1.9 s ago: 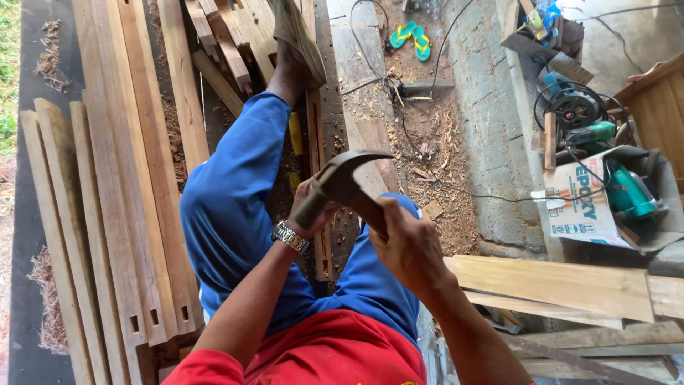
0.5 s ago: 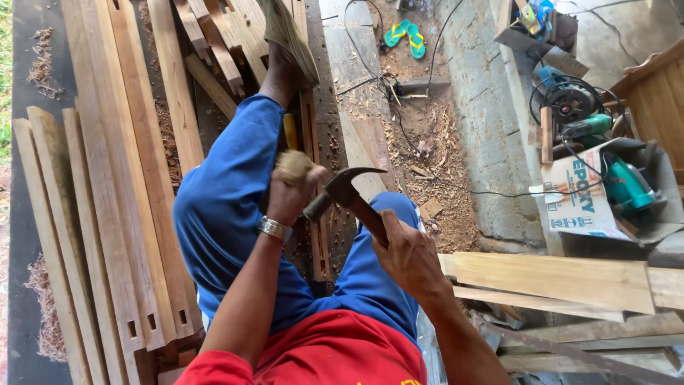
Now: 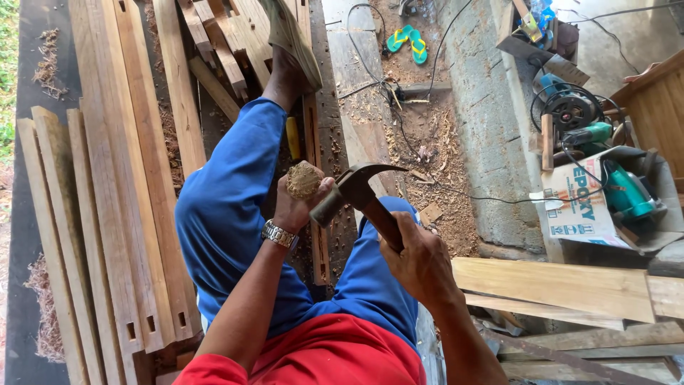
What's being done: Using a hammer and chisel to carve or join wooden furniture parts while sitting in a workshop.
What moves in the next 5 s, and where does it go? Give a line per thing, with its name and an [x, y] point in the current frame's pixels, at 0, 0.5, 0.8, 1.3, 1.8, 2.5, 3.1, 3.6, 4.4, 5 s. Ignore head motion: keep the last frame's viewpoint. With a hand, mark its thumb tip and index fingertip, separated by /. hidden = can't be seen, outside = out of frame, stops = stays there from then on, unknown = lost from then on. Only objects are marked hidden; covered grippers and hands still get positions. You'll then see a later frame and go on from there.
claw hammer with dark handle: [363, 198] [359, 188] [342, 193] [370, 200] [368, 201] [352, 206] [330, 215] [331, 219] [340, 211] [341, 213]
chisel with worn wooden handle: [303, 181] [317, 182] [312, 183] [303, 186] [298, 191] [303, 202] [299, 204] [300, 209] hidden hidden
left hand: [333, 181]/[324, 180] [338, 189]/[336, 175] [347, 190]/[339, 178] [334, 186]/[325, 188] [330, 191]/[322, 191] [331, 213]/[324, 197] [334, 216]/[326, 194] [334, 217]/[328, 197] [344, 220]/[336, 195] [344, 220]/[336, 196]
right hand: [382, 235]/[392, 220] [379, 221]/[386, 199] [370, 227]/[379, 216] [384, 236]/[396, 221] [384, 237]/[395, 219] [375, 239]/[384, 220] [367, 245]/[371, 224] [369, 247]/[373, 221] [371, 244]/[377, 225] [374, 247]/[379, 225]

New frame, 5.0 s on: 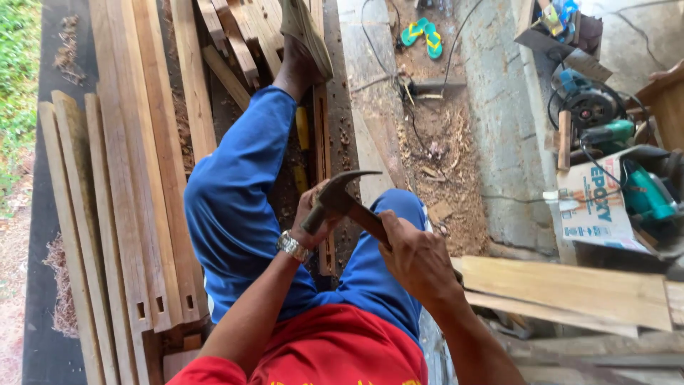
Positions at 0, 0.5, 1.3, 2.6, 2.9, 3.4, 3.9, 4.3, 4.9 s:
claw hammer with dark handle: [348, 206] [349, 206] [359, 213] [364, 210] [363, 210] [358, 210] [353, 209] [337, 218] [339, 218]
chisel with worn wooden handle: hidden hidden [325, 198] [309, 189] [308, 192] [304, 198] [305, 203] [303, 202] hidden
left hand: [351, 214]/[344, 190] [351, 214]/[346, 193] [351, 213]/[341, 200] [337, 193]/[332, 189] [337, 195]/[332, 191] [332, 201]/[329, 198] [337, 215]/[331, 199] [339, 217]/[333, 196] [348, 213]/[339, 199]
right hand: [380, 242]/[386, 220] [377, 243]/[385, 214] [380, 241]/[386, 216] [390, 246]/[394, 223] [389, 246]/[394, 224] [387, 245]/[391, 222] [383, 245]/[386, 218] [371, 249]/[369, 213] [374, 248]/[378, 223]

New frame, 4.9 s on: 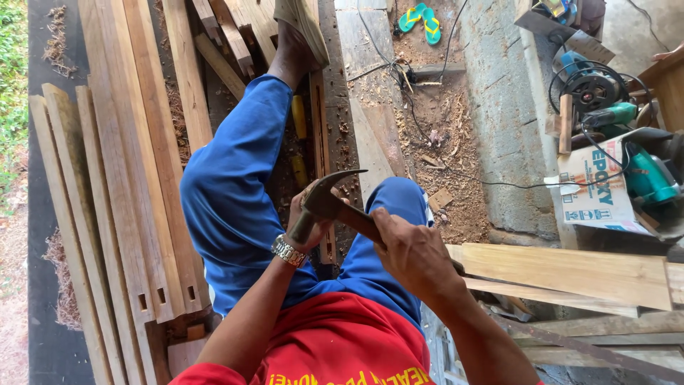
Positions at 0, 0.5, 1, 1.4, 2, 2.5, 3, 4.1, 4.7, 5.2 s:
claw hammer with dark handle: [340, 211] [342, 206] [345, 207] [357, 215] [349, 208] [366, 212] [372, 215] [360, 218] [343, 220] [339, 225]
chisel with worn wooden handle: hidden hidden hidden [323, 199] [313, 186] [305, 175] [314, 183] [309, 203] stops
left hand: [349, 206]/[339, 191] [347, 215]/[341, 197] [347, 215]/[344, 191] [343, 208]/[341, 192] [350, 214]/[343, 194] [334, 185]/[329, 181] [344, 187]/[335, 187] [337, 210]/[332, 199] [341, 224]/[335, 200] [346, 217]/[337, 205]
right hand: [375, 241]/[379, 216] [377, 239]/[383, 218] [379, 242]/[385, 220] [380, 236]/[388, 221] [377, 244]/[385, 223] [392, 246]/[401, 229] [397, 250]/[405, 231] [390, 254]/[398, 232] [379, 255]/[386, 230] [377, 255]/[383, 231]

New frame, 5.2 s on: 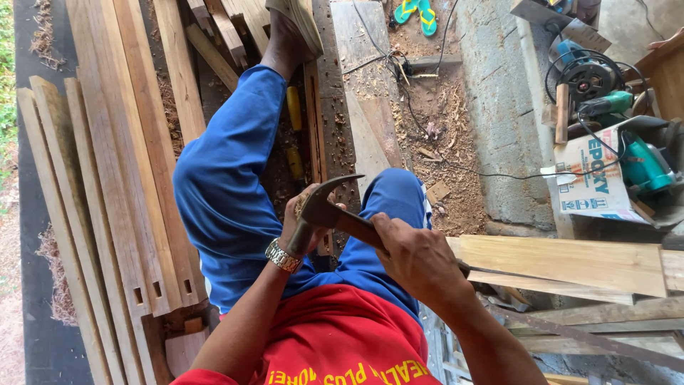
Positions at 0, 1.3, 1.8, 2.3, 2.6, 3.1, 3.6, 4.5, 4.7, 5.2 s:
claw hammer with dark handle: [337, 218] [342, 218] [348, 217] [350, 216] [348, 214] [360, 218] [364, 217] [357, 218] [350, 217] [345, 220]
left hand: [344, 210]/[335, 199] [348, 211]/[340, 192] [342, 218]/[337, 194] [345, 218]/[338, 197] [349, 221]/[343, 204] [337, 194]/[330, 192] [334, 201]/[331, 196] [337, 218]/[333, 202] stops
right hand: [375, 248]/[380, 223] [376, 246]/[382, 220] [378, 247]/[384, 219] [379, 245]/[383, 219] [380, 249]/[385, 220] [388, 253]/[394, 228] [390, 252]/[397, 228] [387, 252]/[391, 228] [383, 253]/[387, 225] [379, 253]/[383, 226]

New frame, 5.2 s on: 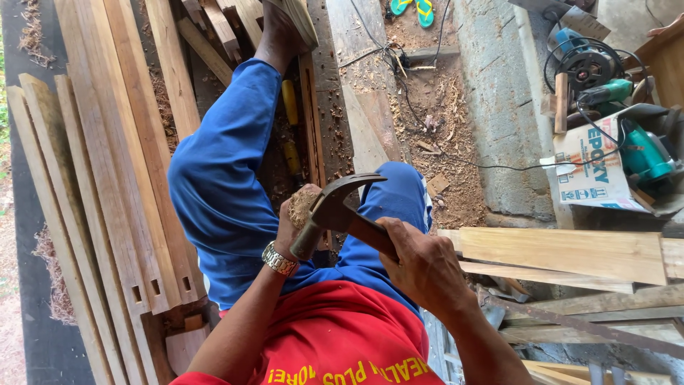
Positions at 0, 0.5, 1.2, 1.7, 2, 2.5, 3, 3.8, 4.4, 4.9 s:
claw hammer with dark handle: [344, 218] [334, 224] [331, 230] [336, 225] [341, 218] [344, 219] [355, 226] [355, 215] [354, 216] [342, 222]
chisel with worn wooden handle: [303, 205] [301, 211] hidden hidden hidden hidden [322, 210] [309, 201] [308, 209] [301, 210]
left hand: [333, 216]/[328, 201] [338, 219]/[332, 202] [343, 216]/[336, 203] [348, 214]/[338, 203] [347, 220]/[340, 205] [351, 219]/[343, 205] [348, 222]/[343, 204] [335, 212]/[332, 200] [336, 226]/[333, 209] [333, 223]/[327, 202]

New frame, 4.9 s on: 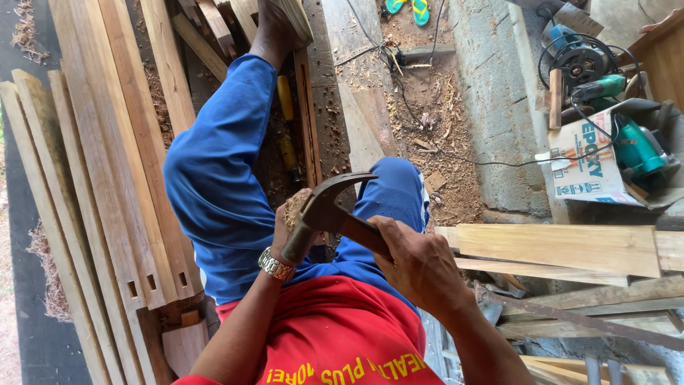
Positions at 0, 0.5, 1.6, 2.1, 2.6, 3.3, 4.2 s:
claw hammer with dark handle: [339, 220] [330, 229] [347, 234] [356, 236] [348, 233] [391, 177] [393, 176]
chisel with worn wooden handle: [298, 209] [295, 211] [315, 214] [318, 216] [316, 219] [306, 208] [307, 197]
left hand: [331, 222]/[324, 200] [333, 217]/[324, 200] [337, 223]/[334, 209] [343, 222]/[336, 212] [342, 231]/[334, 219] [339, 207]/[329, 206] [340, 202]/[328, 204]
right hand: [373, 254]/[374, 223] [365, 257]/[364, 221] [369, 252]/[378, 221] [376, 257]/[382, 222] [373, 257]/[376, 224] [386, 209]/[400, 205] [386, 206]/[396, 205]

